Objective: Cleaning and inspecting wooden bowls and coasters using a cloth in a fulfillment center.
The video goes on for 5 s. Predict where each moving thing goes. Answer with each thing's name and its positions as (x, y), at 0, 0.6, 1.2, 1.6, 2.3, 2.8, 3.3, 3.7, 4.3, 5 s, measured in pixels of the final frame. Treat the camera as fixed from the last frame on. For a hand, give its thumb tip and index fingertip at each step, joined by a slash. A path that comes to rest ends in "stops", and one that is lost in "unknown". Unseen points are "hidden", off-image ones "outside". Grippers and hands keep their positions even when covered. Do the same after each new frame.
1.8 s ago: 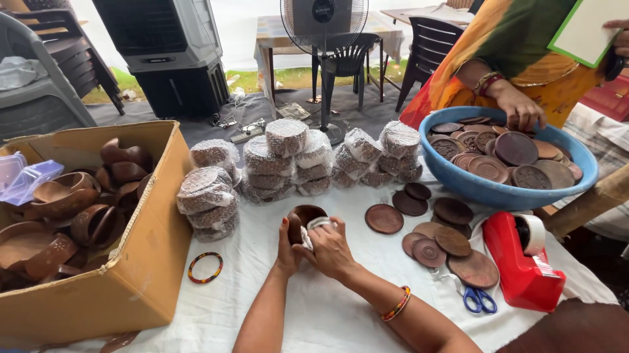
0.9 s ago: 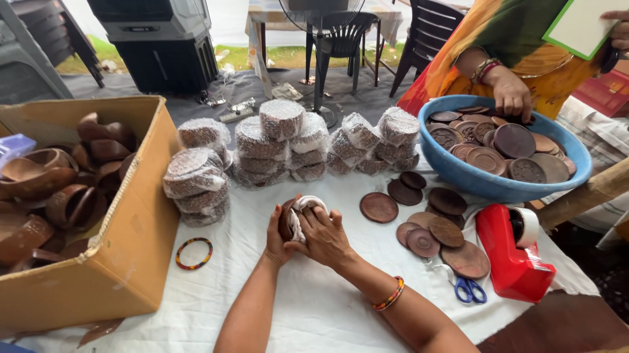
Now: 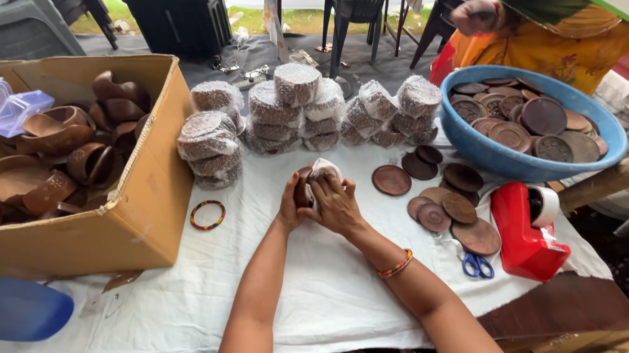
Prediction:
dark wooden bowl: (310, 187) (316, 189) (312, 186) (314, 184) (317, 181) (318, 183) (318, 180) (321, 183) (319, 184) (323, 187)
white cleaning cloth: (322, 176) (325, 193) (321, 189) (327, 178) (331, 173) (338, 171) (324, 188) (322, 191) (328, 187) (329, 195)
left hand: (293, 172)/(316, 164) (299, 174)/(315, 165) (295, 174)/(314, 167) (301, 173)/(317, 169) (300, 173)/(323, 166) (301, 174)/(324, 168) (296, 168)/(319, 165) (301, 174)/(326, 171) (301, 174)/(323, 172) (306, 177)/(328, 177)
right hand: (298, 208)/(311, 178) (299, 211)/(316, 204) (320, 210)/(306, 206) (328, 198)/(320, 181) (321, 201)/(316, 186) (307, 209)/(321, 178) (320, 192)/(322, 186) (304, 214)/(312, 196) (326, 205)/(320, 183) (322, 204)/(320, 185)

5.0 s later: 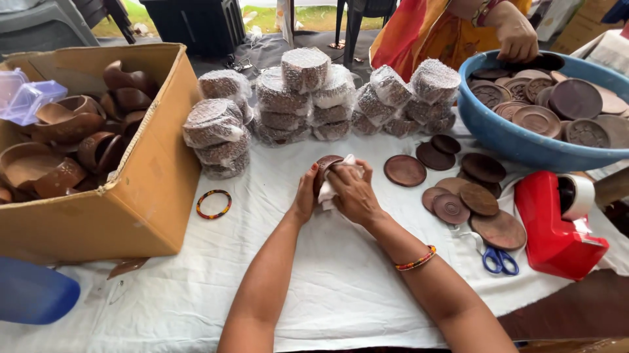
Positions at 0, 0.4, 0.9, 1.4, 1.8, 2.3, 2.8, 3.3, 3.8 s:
white cleaning cloth: (336, 182) (339, 176) (332, 180) (328, 183) (333, 177) (327, 198) (314, 179) (340, 175) (332, 181)
left hand: (313, 164)/(336, 165) (318, 165)/(334, 160) (313, 166)/(327, 149) (312, 161)/(332, 156) (310, 161)/(335, 158) (310, 161)/(332, 159) (300, 160)/(329, 160) (312, 164)/(335, 165) (304, 162)/(329, 160)
right hand: (330, 191)/(327, 172) (336, 187)/(336, 173) (313, 194)/(322, 189) (310, 206)/(321, 189) (311, 202)/(329, 170) (325, 191)/(325, 183) (321, 201)/(306, 179) (344, 177)/(346, 161) (331, 186)/(337, 160)

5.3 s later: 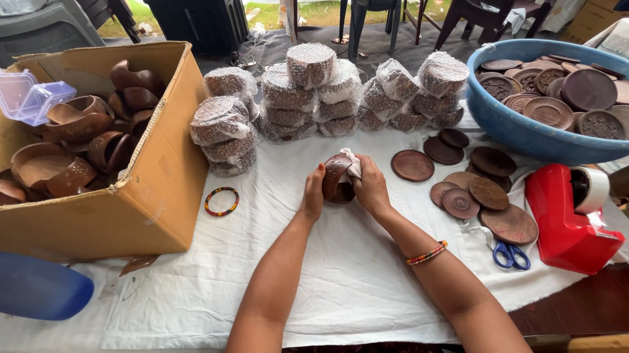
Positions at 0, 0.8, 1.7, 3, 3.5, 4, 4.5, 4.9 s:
dark wooden bowl: (339, 179) (340, 174) (344, 176) (348, 181) stops
white cleaning cloth: (352, 164) (354, 164) (345, 162) (348, 169) (361, 167) (348, 166) (369, 169) (359, 165)
left hand: (319, 166)/(340, 164) (338, 173)/(328, 151) (356, 191)/(339, 157) (354, 188)/(345, 160) (345, 185)/(343, 166) (346, 182)/(342, 166) (341, 181)/(339, 162) (364, 196)/(339, 151)
right hand: (353, 172)/(354, 156) (358, 171)/(358, 154) (351, 167)/(345, 155) (355, 169)/(351, 155) (363, 172)/(361, 152) (351, 172)/(345, 157) (367, 171)/(362, 165) (366, 169)/(361, 147)

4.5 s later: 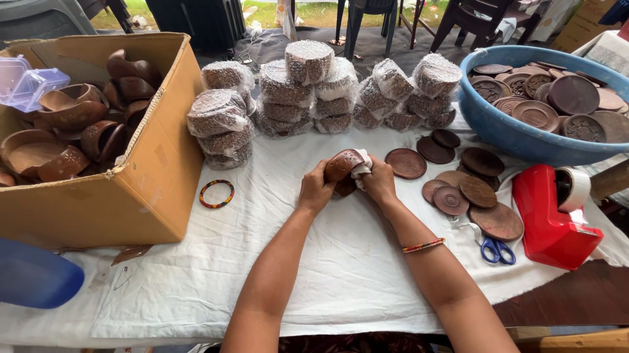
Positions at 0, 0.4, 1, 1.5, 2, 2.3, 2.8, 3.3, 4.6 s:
dark wooden bowl: (344, 173) (344, 176) (327, 170) (331, 170) (333, 170) (346, 181) (343, 178) stops
white cleaning cloth: (363, 166) (354, 161) (338, 159) (334, 184) (349, 160) (346, 159) (353, 166) (344, 167) (343, 165)
left hand: (336, 177)/(334, 158) (358, 192)/(335, 148) (321, 162)/(318, 145) (330, 168)/(324, 147) (338, 179)/(317, 141) (357, 199)/(345, 161) (341, 184)/(338, 157) (343, 183)/(339, 174) (338, 185)/(334, 180)
right hand: (361, 168)/(356, 162) (360, 166)/(356, 144) (328, 201)/(321, 175) (332, 196)/(336, 173) (342, 173)/(354, 148) (351, 165)/(350, 155) (355, 170)/(354, 155) (342, 175)/(340, 156) (332, 181)/(323, 173)

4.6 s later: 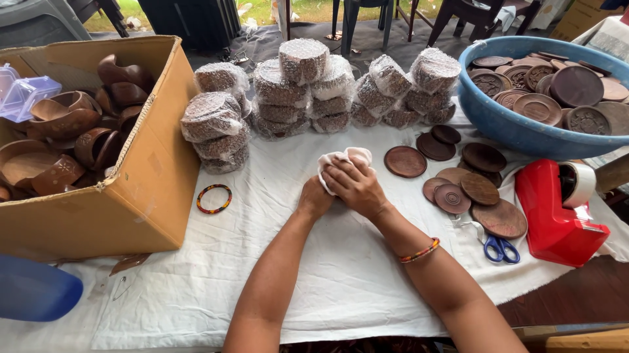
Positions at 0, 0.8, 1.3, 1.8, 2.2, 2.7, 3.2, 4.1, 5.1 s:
dark wooden bowl: (340, 179) (343, 177) (347, 175) (346, 169) (332, 163) (338, 167) (334, 163) (340, 168) (335, 178)
white cleaning cloth: (342, 165) (340, 164) (365, 162) (362, 155) (339, 173) (334, 184) (346, 162) (348, 162) (337, 169)
left hand: (338, 184)/(335, 180) (341, 178)/(339, 177) (340, 174)/(335, 162) (346, 173)/(336, 156) (321, 158)/(329, 152) (330, 162)/(334, 156) (343, 174)/(331, 151) (345, 171)/(325, 147) (320, 159)/(330, 159)
right hand: (331, 181)/(322, 173) (338, 175)/(326, 166) (358, 164)/(355, 158) (363, 169)/(363, 149) (326, 198)/(323, 179) (341, 195)/(339, 180) (355, 160)/(350, 147) (346, 176)/(347, 168) (342, 180)/(341, 177)

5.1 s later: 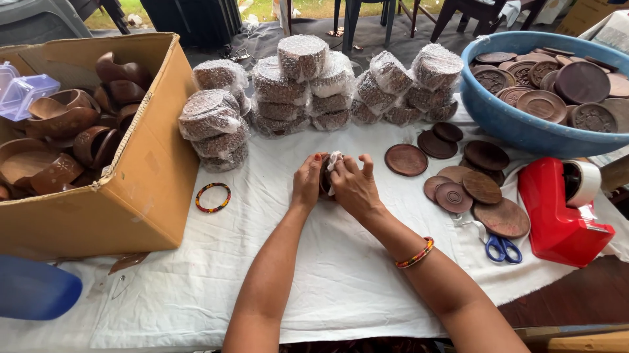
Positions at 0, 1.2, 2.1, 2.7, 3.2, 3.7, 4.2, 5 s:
white cleaning cloth: (334, 166) (327, 173) (332, 173) (332, 173) (344, 171) (340, 163) (328, 187) (337, 162)
left hand: (316, 156)/(327, 155) (313, 159)/(330, 159) (318, 161)/(333, 161) (322, 161)/(326, 148) (336, 171)/(328, 151) (317, 161)/(326, 150) (310, 155)/(324, 149) (333, 167)/(320, 148)
right hand: (339, 177)/(338, 174) (326, 184)/(320, 173) (334, 178)/(332, 173) (331, 189)/(324, 171) (334, 189)/(342, 176) (354, 154)/(353, 150) (331, 189)/(331, 187) (339, 178)/(340, 173)

